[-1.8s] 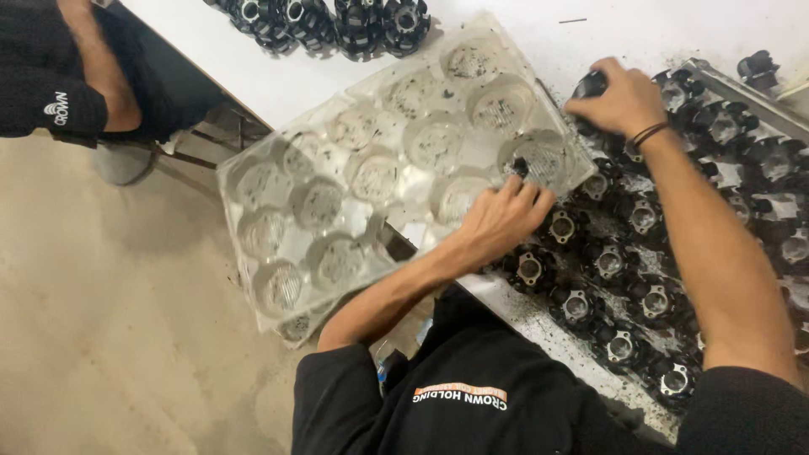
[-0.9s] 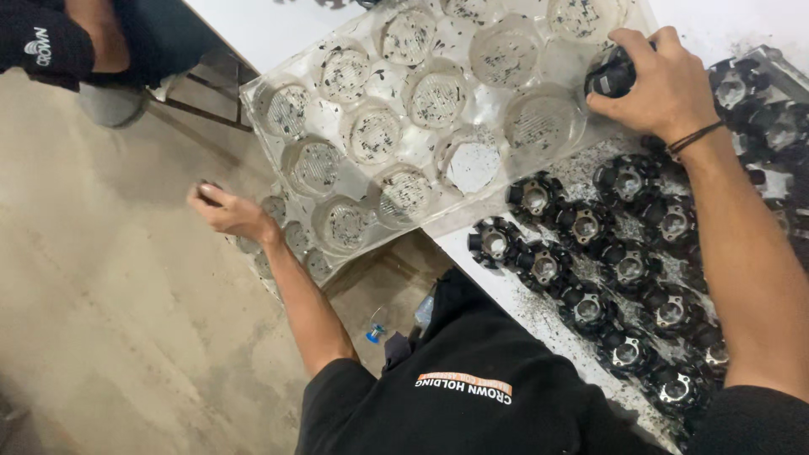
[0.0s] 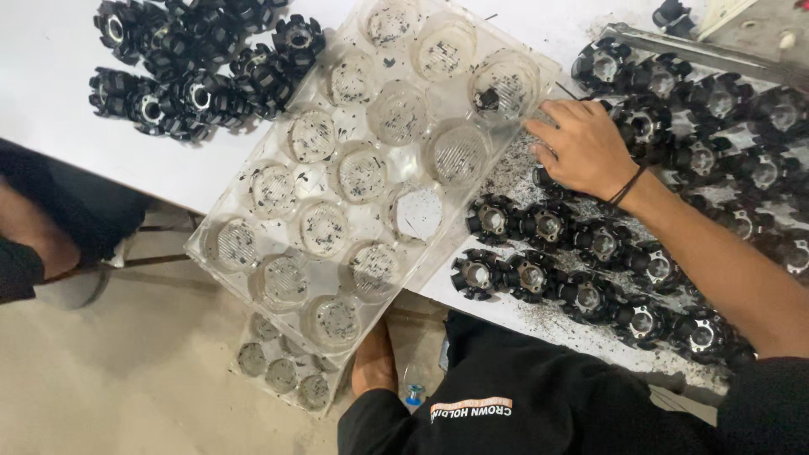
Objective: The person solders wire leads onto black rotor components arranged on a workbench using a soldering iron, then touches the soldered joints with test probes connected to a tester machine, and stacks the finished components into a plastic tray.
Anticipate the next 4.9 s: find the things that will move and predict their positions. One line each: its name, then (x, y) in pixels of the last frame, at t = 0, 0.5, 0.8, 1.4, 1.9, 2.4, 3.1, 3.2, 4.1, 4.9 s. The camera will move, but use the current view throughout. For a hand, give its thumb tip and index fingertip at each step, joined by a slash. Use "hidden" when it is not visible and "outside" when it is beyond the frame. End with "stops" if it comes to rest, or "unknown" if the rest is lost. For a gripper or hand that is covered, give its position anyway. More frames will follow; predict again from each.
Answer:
clear plastic tray: hidden (181, 330) (98, 385) (362, 141) (365, 143) (361, 161) (367, 171) (370, 170) (367, 155) (367, 155)
black rotor: hidden hidden hidden hidden hidden (612, 15) (401, 8) (377, 7) outside outside
black rotor: hidden hidden hidden hidden hidden (604, 43) (438, 32) stops
black rotor: (558, 120) (514, 123) (542, 112) (600, 113) (588, 113) (595, 64) (505, 60) stops
black rotor: hidden hidden hidden hidden hidden hidden hidden hidden (561, 105) (393, 93)
left hand: (354, 245)/(356, 246) (141, 392)/(150, 379) outside (538, 109)/(539, 76) (421, 54)/(434, 8) (392, 65)/(411, 26) (398, 64)/outside (393, 53)/outside (485, 249)/(477, 219) (477, 284)/(470, 264)
right hand: (532, 150)/(525, 125) (489, 145)/(498, 98) (528, 138)/(540, 101) (570, 166)/(617, 96) (576, 163)/(625, 92) (579, 90)/(623, 22) (381, 41)/outside (373, 21)/outside (542, 127)/(568, 108) (409, 124)/(402, 95)

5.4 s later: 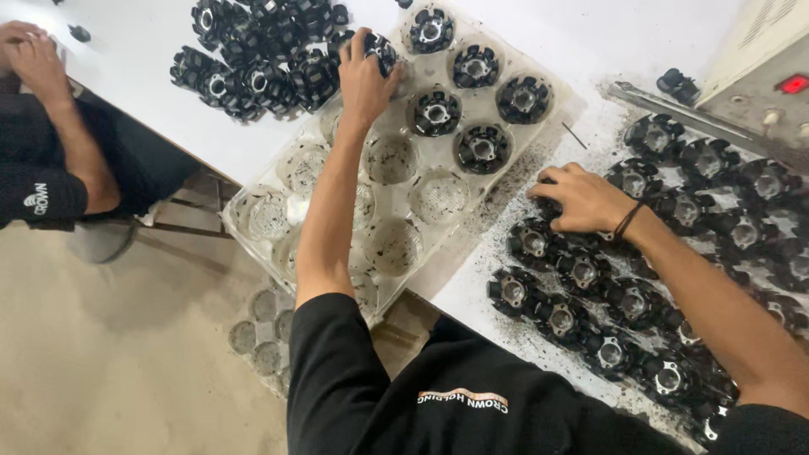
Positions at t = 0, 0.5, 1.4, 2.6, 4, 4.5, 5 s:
clear plastic tray: (392, 161) (392, 161) (444, 141) (451, 138) stops
black rotor: (373, 53) (439, 57) stops
black rotor: hidden (349, 125) (399, 102) (405, 106) stops
black rotor: (546, 202) (506, 218) (443, 138) (450, 135) stops
black rotor: hidden hidden hidden (368, 138) (374, 158) stops
black rotor: hidden hidden (650, 141) (461, 212) (469, 227) stops
black rotor: hidden hidden hidden hidden (384, 285) (418, 286) (418, 286)
left hand: (407, 59)/(385, 57) (387, 133)/(346, 118) (441, 129)/(396, 94) (389, 149)/(367, 136) (345, 162)/(342, 161) unknown
right hand: (553, 231)/(524, 196) (501, 253)/(492, 199) (618, 150)/(664, 132) (471, 213)/(447, 192) (371, 294)/(352, 266) (347, 261)/(349, 244) (356, 265)/(347, 243)

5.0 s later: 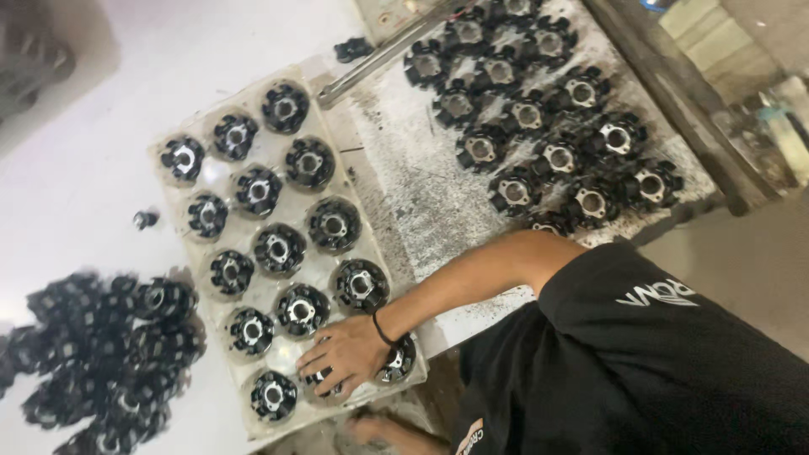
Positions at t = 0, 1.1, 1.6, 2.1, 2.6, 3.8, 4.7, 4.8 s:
clear plastic tray: hidden (249, 281) (268, 251) (265, 255) (268, 247) stops
black rotor: hidden (447, 110) (308, 77) (274, 99) stops
black rotor: hidden hidden (315, 60) (211, 131) (218, 127) stops
black rotor: hidden hidden hidden hidden (459, 32) (331, 137) (166, 156) (166, 156)
black rotor: hidden hidden hidden hidden hidden (496, 121) (322, 140) (258, 162)
black rotor: hidden hidden hidden hidden hidden hidden (332, 156) (275, 175)
left hand: (68, 415)/(68, 410) (306, 120)/(287, 106) (237, 158)/(217, 145) (243, 162)/(193, 124) (283, 136)/(268, 93) (351, 158)/(332, 145) (215, 202)/(184, 215) (215, 201)/(185, 212)
right hand: (347, 396)/(322, 393) (441, 141)/(455, 110) (317, 111)/(306, 78) (220, 171)/(203, 129) (445, 64)/(455, 22) (500, 160)/(501, 121) (346, 193)/(325, 154) (298, 201)/(277, 171)

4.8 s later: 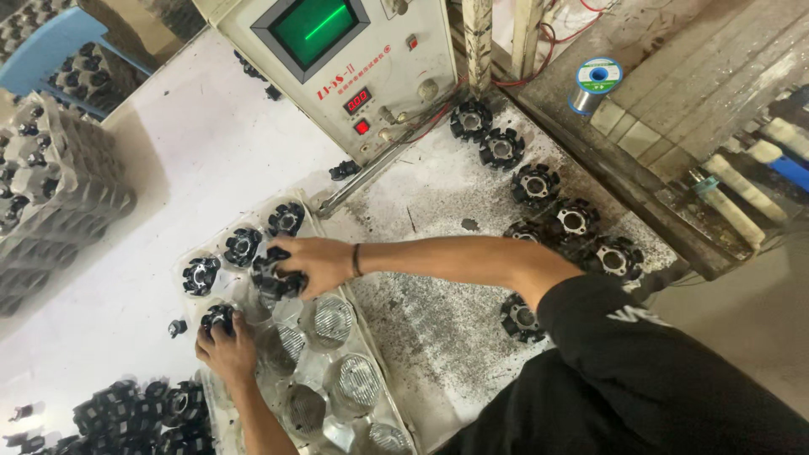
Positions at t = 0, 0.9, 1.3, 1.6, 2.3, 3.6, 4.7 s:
black rotor: (272, 272) (257, 295) stops
black rotor: (286, 282) (301, 267) stops
black rotor: (470, 120) (470, 120) (467, 120) (461, 120) (519, 175) (325, 316) (325, 316)
black rotor: hidden (525, 244) (525, 244) (525, 244) (514, 242) (224, 358) (228, 374)
black rotor: hidden hidden hidden hidden hidden (330, 398) (294, 402)
black rotor: hidden hidden hidden hidden hidden (561, 222) (598, 251)
left hand: (239, 306)/(214, 318) (215, 332)/(205, 320) (263, 306)/(220, 295) (412, 263)/(408, 259) (527, 274)/(517, 248) (253, 344)/(227, 358) (537, 291)/(522, 255)
right hand: (307, 301)/(289, 277) (296, 377)/(285, 352) (459, 166)/(462, 125) (452, 148)/(464, 132) (520, 215)/(528, 177) (363, 423)/(345, 381) (609, 269)/(591, 226)

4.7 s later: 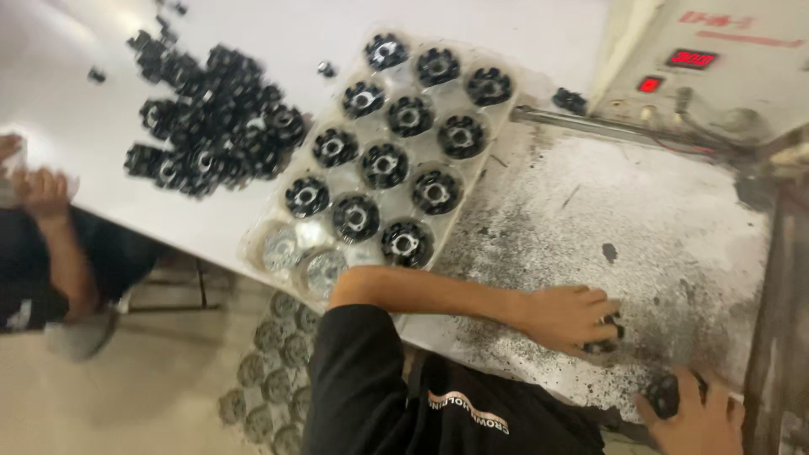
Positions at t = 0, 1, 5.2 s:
clear plastic tray: (383, 167) (383, 168) (463, 34)
black rotor: (603, 332) (278, 249) hidden
black rotor: (674, 394) (308, 277) hidden
left hand: (590, 359)/(614, 326) (320, 278)/(281, 279) (353, 163)/(318, 150)
right hand: (640, 407)/(674, 370) (343, 300)/(324, 265) unknown

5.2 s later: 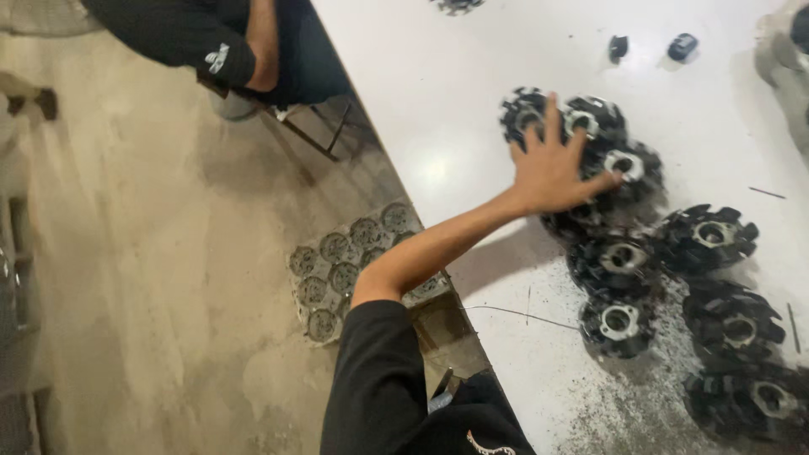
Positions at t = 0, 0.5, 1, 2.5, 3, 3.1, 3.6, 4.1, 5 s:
black rotor: (458, 4) (507, 46) (557, 89) (604, 132) stops

